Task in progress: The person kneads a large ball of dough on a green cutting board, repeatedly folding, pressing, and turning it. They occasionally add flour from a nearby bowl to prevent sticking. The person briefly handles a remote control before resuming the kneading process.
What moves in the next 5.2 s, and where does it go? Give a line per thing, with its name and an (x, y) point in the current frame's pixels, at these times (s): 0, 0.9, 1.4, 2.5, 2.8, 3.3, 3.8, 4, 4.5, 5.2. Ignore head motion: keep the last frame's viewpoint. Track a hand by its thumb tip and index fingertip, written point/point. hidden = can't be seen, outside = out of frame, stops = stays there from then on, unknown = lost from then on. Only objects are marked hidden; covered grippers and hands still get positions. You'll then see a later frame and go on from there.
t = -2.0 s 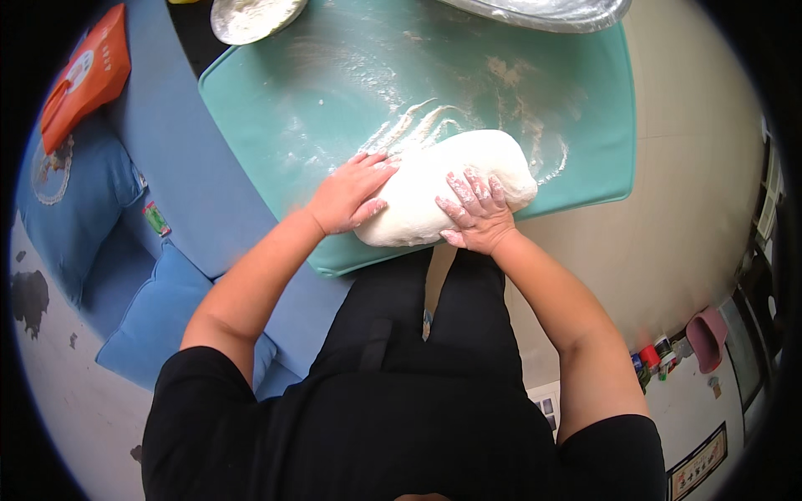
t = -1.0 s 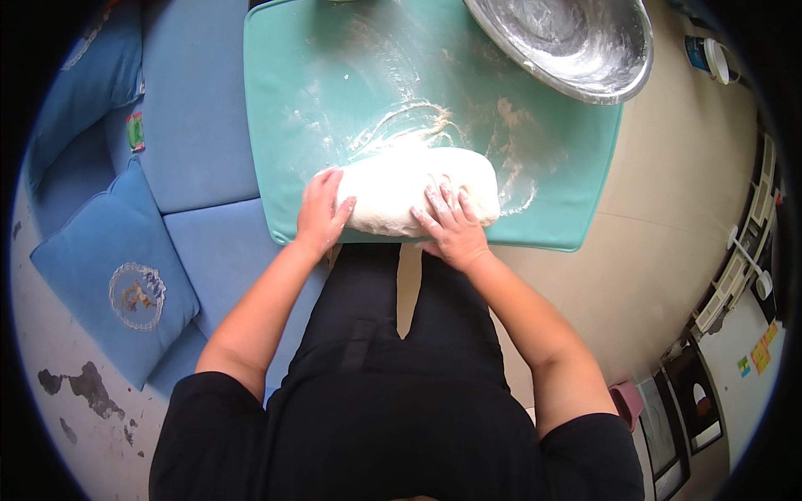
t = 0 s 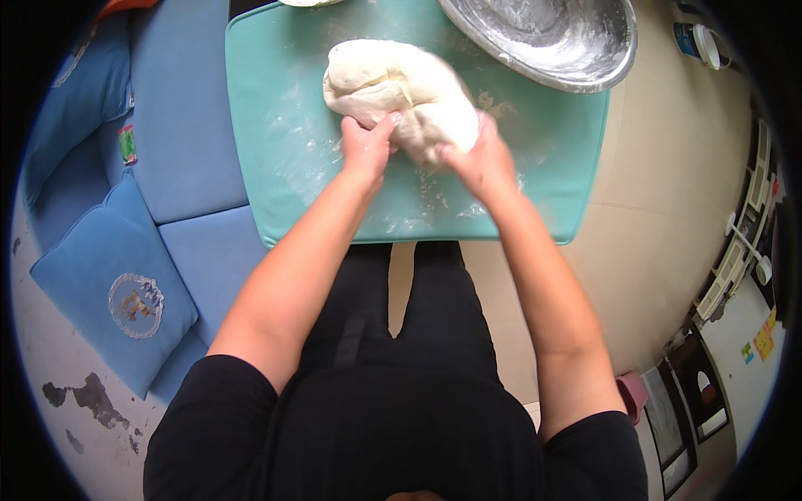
large lump of white dough: (401, 98) (396, 164) (387, 138) (397, 158) (394, 142) (400, 144) (392, 164) (395, 142) (391, 132) (398, 160)
left hand: (396, 118)/(376, 118) (396, 181)/(393, 149) (386, 96)/(379, 63) (395, 188)/(397, 132) (374, 127)/(385, 85) (389, 160)/(392, 97) (382, 182)/(384, 142) (375, 141)/(381, 92) (385, 137)/(378, 82) (393, 178)/(403, 143)
right hand: (443, 150)/(475, 118) (397, 174)/(417, 133) (392, 94)/(401, 62) (422, 177)/(412, 134) (422, 115)/(407, 88) (418, 161)/(413, 88) (426, 175)/(412, 142) (428, 123)/(415, 90) (421, 135)/(415, 70) (427, 189)/(414, 143)

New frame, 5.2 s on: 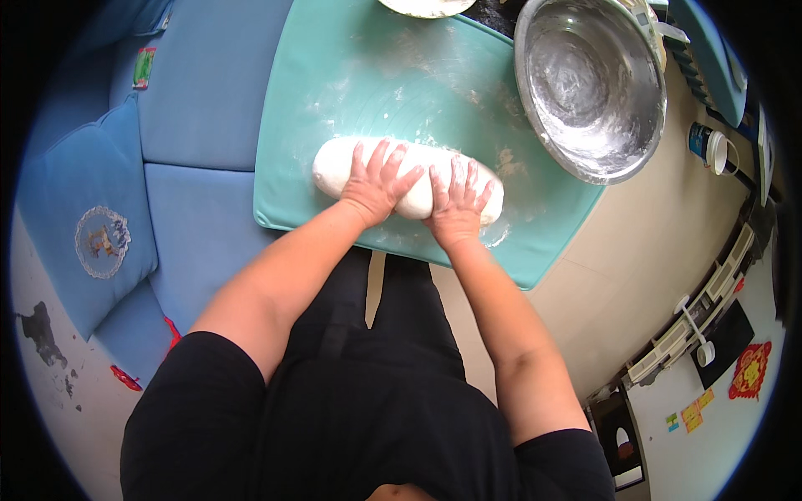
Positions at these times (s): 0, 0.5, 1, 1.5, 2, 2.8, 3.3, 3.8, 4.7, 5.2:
large lump of white dough: (409, 179) (420, 143) (410, 130) (438, 178) (434, 177) (431, 155) (411, 216) (405, 163) (409, 196) (410, 147)
left hand: (398, 193)/(421, 167) (410, 145)/(432, 88) (364, 124)/(352, 93) (434, 211)/(442, 178) (439, 172)/(437, 147) (456, 86)/(452, 72) (404, 250)/(416, 198) (396, 156)/(416, 102) (399, 230)/(398, 183) (395, 134)/(408, 95)
right hand: (424, 212)/(429, 169) (442, 163)/(468, 99) (455, 176)/(476, 141) (469, 205)/(480, 172) (438, 169)/(456, 143) (466, 96)/(480, 90) (407, 255)/(427, 194) (420, 153)/(427, 104) (409, 236)/(419, 188) (435, 145)/(434, 97)

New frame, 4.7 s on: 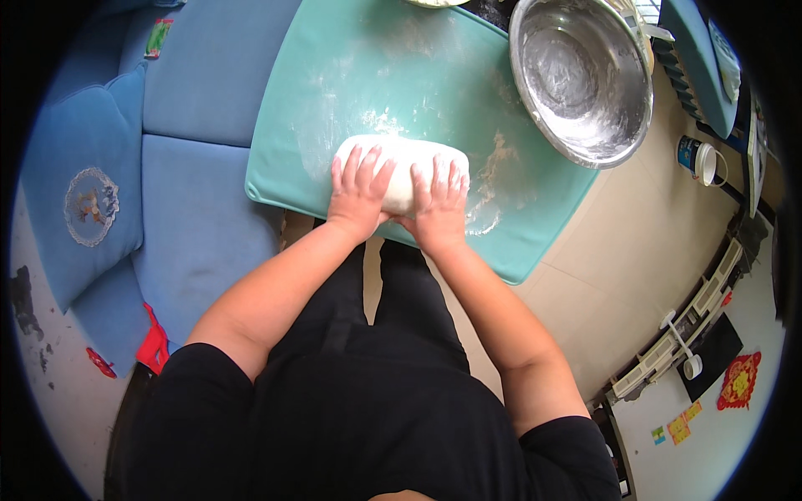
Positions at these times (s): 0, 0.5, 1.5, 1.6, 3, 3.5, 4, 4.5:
large lump of white dough: (401, 175) (404, 133) (401, 165) (401, 162) (423, 108) (372, 147) (375, 130) (346, 116)
left hand: (389, 211)/(392, 160) (391, 117)/(406, 80) (390, 190)/(402, 152) (391, 187)/(404, 148) (416, 102)/(426, 65) (317, 174)/(346, 137) (353, 91)/(364, 90) (363, 129)/(383, 124)
right hand: (399, 217)/(412, 165) (429, 130)/(430, 83) (418, 193)/(423, 153) (421, 189)/(425, 149) (393, 156)/(410, 146) (370, 189)/(381, 183) (310, 151)/(343, 136) (316, 182)/(327, 168)

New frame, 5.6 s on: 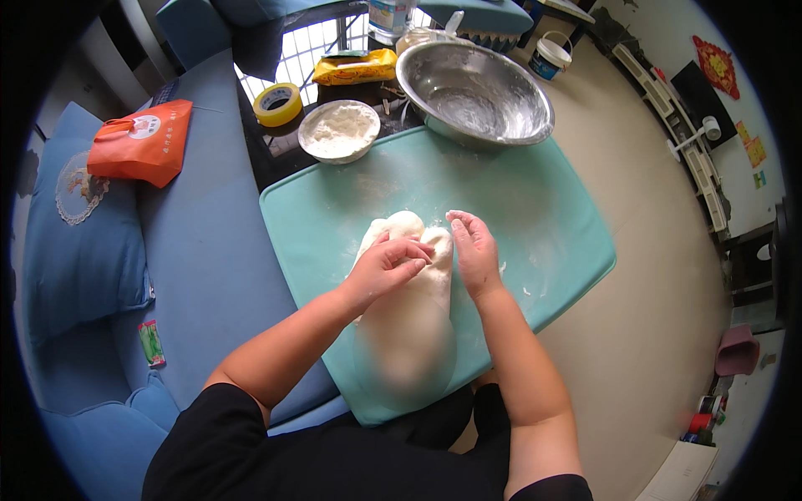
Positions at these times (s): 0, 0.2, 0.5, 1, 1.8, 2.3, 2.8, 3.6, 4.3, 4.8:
left hand: (418, 262)/(428, 260) (403, 229)/(409, 234) (376, 223)/(384, 225) (406, 252)/(409, 258) (406, 241)/(411, 254) (415, 251)/(449, 259) (428, 269)/(427, 273) (432, 304)/(445, 299) (436, 255)/(435, 260) (414, 233)/(410, 255)
right hand: (453, 222)/(449, 213) (410, 240)/(417, 220) (424, 241)/(433, 216) (427, 260)/(424, 261) (434, 260)/(433, 270) (420, 256)/(408, 235) (434, 267)/(420, 268) (418, 291)/(436, 259) (430, 258)/(412, 267) (430, 256)/(431, 271)

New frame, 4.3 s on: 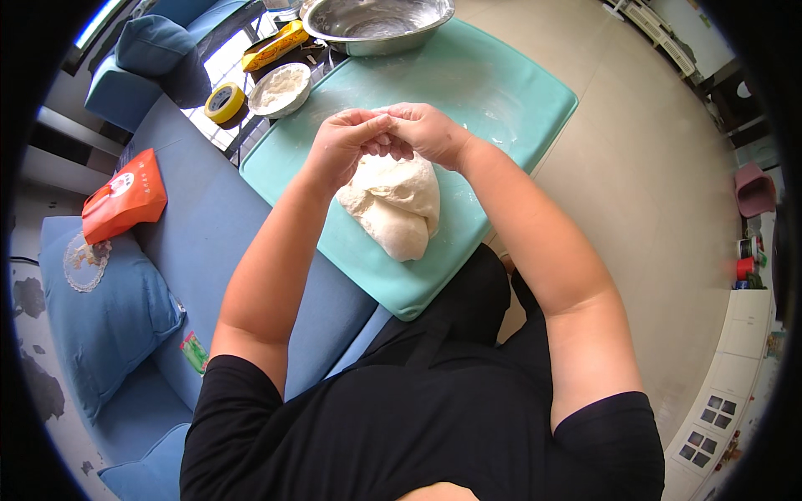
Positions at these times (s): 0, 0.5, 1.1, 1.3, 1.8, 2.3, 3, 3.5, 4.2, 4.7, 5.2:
left hand: (383, 119)/(386, 126) (366, 123)/(372, 142) (361, 115)/(365, 136) (373, 128)/(379, 141) (371, 127)/(374, 143) (383, 136)/(382, 146) (387, 117)/(397, 112) (398, 130)/(400, 117) (411, 126)/(407, 109) (386, 109)/(407, 119) (376, 113)/(390, 123)
right hand: (377, 121)/(369, 137) (387, 133)/(396, 146) (401, 115)/(403, 134) (401, 124)/(402, 132) (393, 123)/(399, 135) (388, 129)/(394, 141) (389, 100)/(374, 107) (403, 129)/(387, 135) (405, 108)/(381, 116) (394, 114)/(397, 126) (388, 136)/(392, 125)

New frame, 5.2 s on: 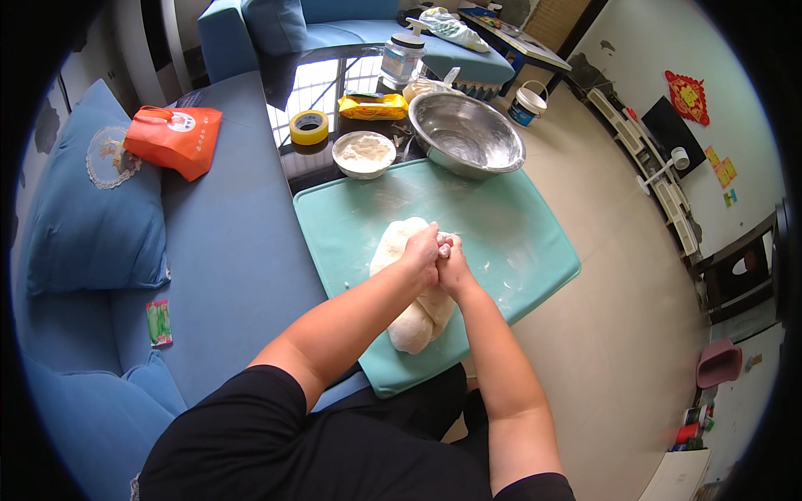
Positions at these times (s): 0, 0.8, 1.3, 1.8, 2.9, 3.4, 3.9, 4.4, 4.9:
left hand: (432, 222)/(440, 237) (443, 240)/(460, 245) (433, 241)/(439, 235) (448, 243)/(457, 239) (434, 219)/(453, 233) (431, 240)/(433, 245) (386, 215)/(455, 230) (423, 232)/(443, 230) (334, 226)/(323, 207)
right hand: (431, 245)/(437, 237) (444, 230)/(439, 246) (449, 242)/(443, 233) (451, 219)/(438, 218) (445, 238)/(440, 224) (449, 254)/(444, 262) (461, 245)/(454, 247) (431, 255)/(426, 249) (452, 267)/(461, 251)

